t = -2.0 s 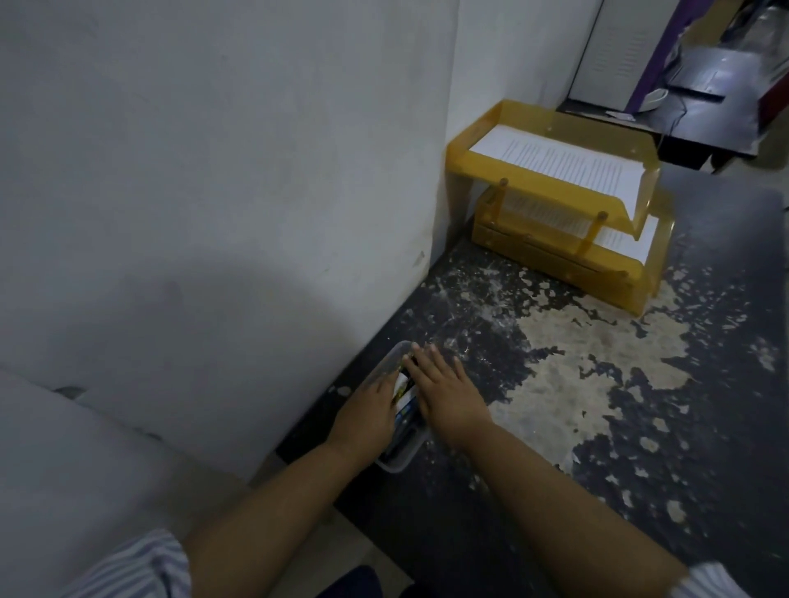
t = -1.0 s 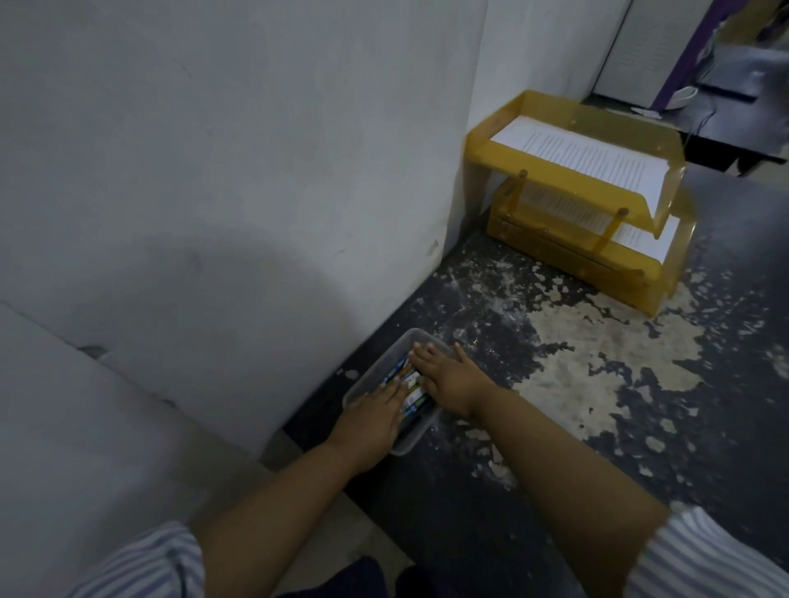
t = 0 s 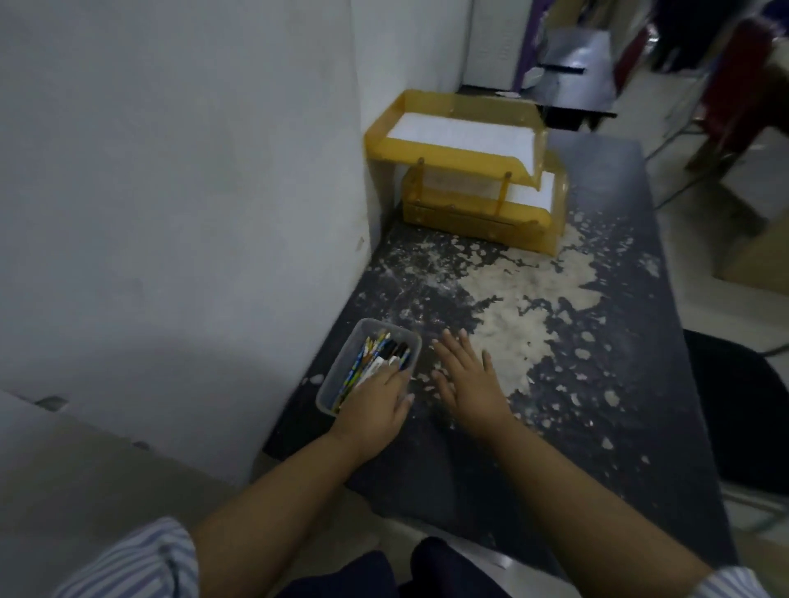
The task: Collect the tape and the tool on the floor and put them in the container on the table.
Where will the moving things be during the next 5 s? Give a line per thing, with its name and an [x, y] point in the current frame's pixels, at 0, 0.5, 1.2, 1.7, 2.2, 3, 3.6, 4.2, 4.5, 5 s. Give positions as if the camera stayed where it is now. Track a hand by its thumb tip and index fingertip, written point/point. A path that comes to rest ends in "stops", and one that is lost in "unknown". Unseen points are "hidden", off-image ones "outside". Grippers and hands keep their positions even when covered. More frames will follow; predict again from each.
left hand: [413, 389]/[410, 360] [613, 531]/[618, 490] outside outside outside outside outside outside outside outside
right hand: [435, 369]/[434, 335] [635, 549]/[657, 509] outside outside outside outside outside outside outside outside

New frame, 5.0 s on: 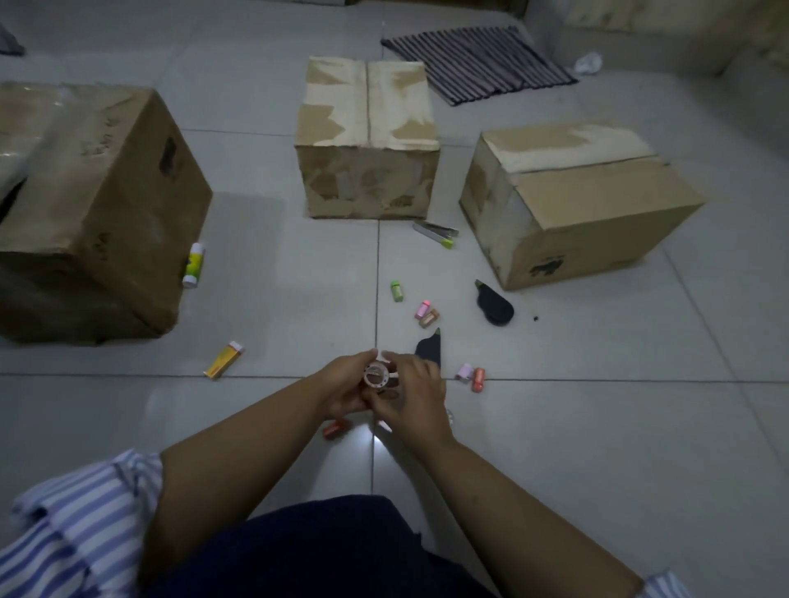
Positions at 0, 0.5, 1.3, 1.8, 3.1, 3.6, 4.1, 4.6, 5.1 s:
small tape roll: [345, 383] [395, 398] [395, 386] [389, 388] [391, 354] [409, 384] [410, 380] [425, 379] [444, 326]
small tape roll: [376, 375] [393, 389] [392, 379] [386, 382] [390, 354] [406, 380] [407, 376] [418, 378] [422, 338]
small tape roll: [439, 417] [437, 413] [392, 371] [387, 375] [389, 347] [407, 373] [408, 370] [417, 373] [417, 336]
red eraser: [478, 379] [478, 379] [485, 377] [490, 376] [465, 318] [471, 342] [478, 370] [473, 374] [481, 333]
lilac eraser: [465, 371] [465, 371] [465, 371] [465, 371] [465, 371] [469, 375] [474, 354] [479, 361] [486, 330]
brown eraser: [429, 318] [429, 318] [429, 318] [429, 318] [471, 316] [493, 363] [485, 377] [483, 382] [495, 342]
left hand: [376, 354]/[396, 370] [394, 368]/[411, 388] [389, 353]/[412, 373] [385, 355]/[407, 374] [385, 329]/[407, 344] [405, 352]/[425, 371] [407, 348]/[429, 369] [425, 350]/[439, 371] [417, 315]/[436, 326]
right hand: [370, 386]/[381, 352] [421, 416]/[425, 393] [473, 368]/[479, 351] [486, 387]/[487, 371] [455, 320]/[455, 308] [469, 354]/[481, 363] [471, 353]/[472, 360] [475, 344]/[465, 355] [485, 315]/[478, 315]

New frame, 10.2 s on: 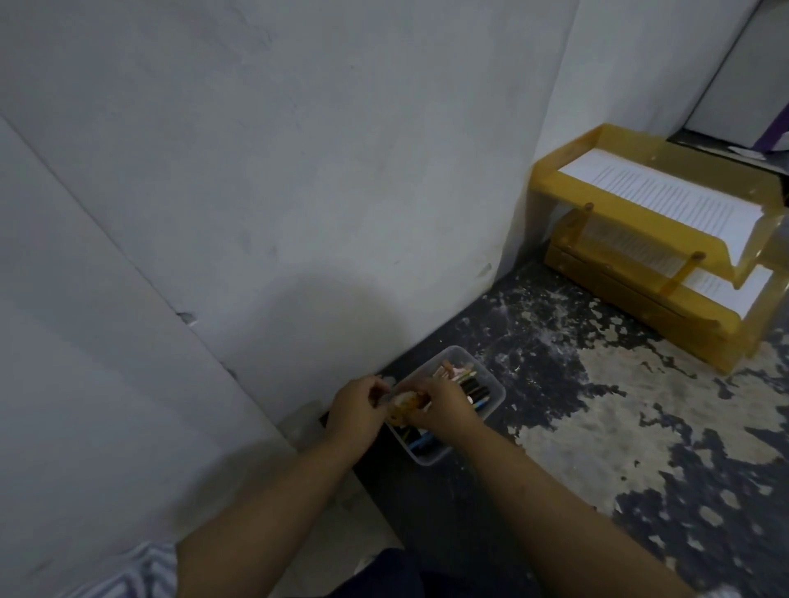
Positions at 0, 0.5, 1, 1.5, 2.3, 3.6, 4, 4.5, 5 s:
small tape roll: [404, 404] [406, 405] [412, 405] [411, 401] [404, 406] [416, 423] hidden hidden hidden
left hand: [388, 399]/[389, 389] [400, 407]/[399, 388] [404, 399]/[404, 391] [404, 411]/[400, 395] [402, 405]/[395, 372] outside outside unknown
right hand: [402, 411]/[400, 386] [424, 402]/[415, 392] [425, 395]/[413, 386] [418, 408]/[408, 384] [419, 403]/[406, 385] outside outside unknown

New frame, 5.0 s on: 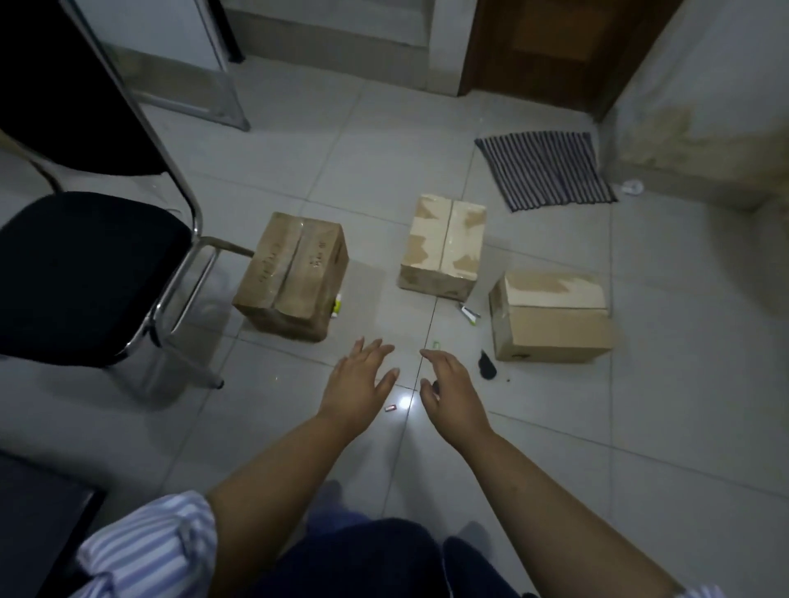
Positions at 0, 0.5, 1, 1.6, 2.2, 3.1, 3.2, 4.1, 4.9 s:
red eraser: [390, 407] [390, 407] [388, 408] [395, 371] hidden hidden hidden hidden hidden
pink eraser: hidden [446, 359] [446, 359] [446, 359] [447, 349] [389, 363] hidden hidden [400, 377]
green eraser: [435, 345] [435, 345] [435, 345] [435, 345] [435, 345] [383, 359] [381, 359] [345, 359] hidden
long yellow eraser: hidden hidden [348, 362] [348, 362] [348, 362] [348, 362] [348, 362] [350, 358] [407, 370]
left hand: [395, 365]/[390, 342] [382, 364]/[382, 348] [394, 364]/[395, 350] [393, 361]/[400, 373] [406, 358]/[410, 356] [385, 357]/[395, 359] [381, 357]/[391, 360] [352, 361]/[344, 357] [408, 362]/[413, 370]
right hand: [424, 378]/[420, 349] [394, 383]/[392, 367] [389, 400]/[388, 382] [394, 371]/[394, 366] [447, 350]/[447, 345] [384, 363]/[385, 353] [384, 361]/[384, 353] [394, 375]/[388, 369] [444, 372]/[454, 367]

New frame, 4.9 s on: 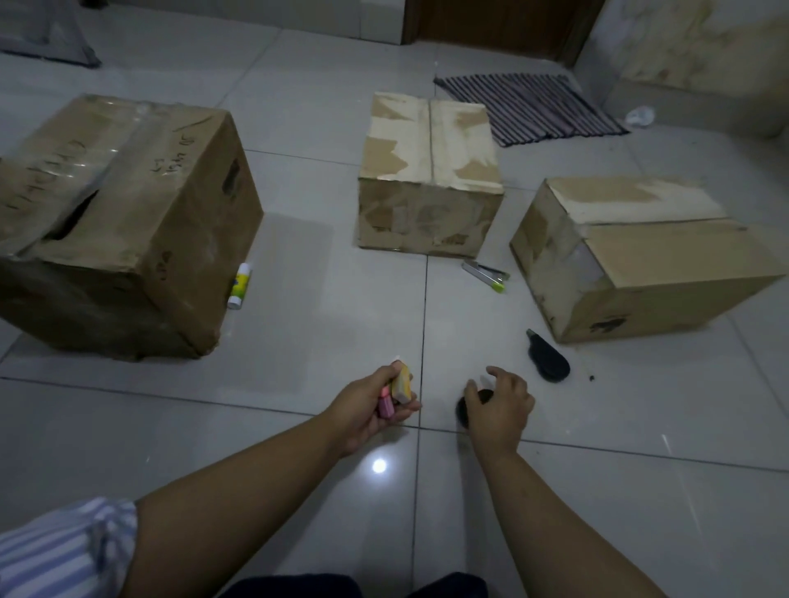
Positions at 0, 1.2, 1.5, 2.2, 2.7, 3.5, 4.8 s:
pink eraser: [386, 403] [401, 405] [385, 405] [379, 379] hidden hidden hidden
long yellow eraser: [401, 382] [411, 388] [396, 385] [385, 363] outside hidden hidden
black correction tape dispenser: [473, 407] [469, 405] [469, 392] [467, 358] outside hidden hidden
black correction tape dispenser: [547, 358] [494, 374] [473, 386] [471, 369] outside hidden hidden
left hand: [399, 364]/[413, 380] [418, 371]/[423, 376] [405, 367]/[410, 371] [389, 344]/[396, 351] outside unknown
right hand: [471, 382]/[489, 370] [482, 375]/[507, 354] [460, 390]/[486, 370] [474, 351]/[452, 349] outside unknown

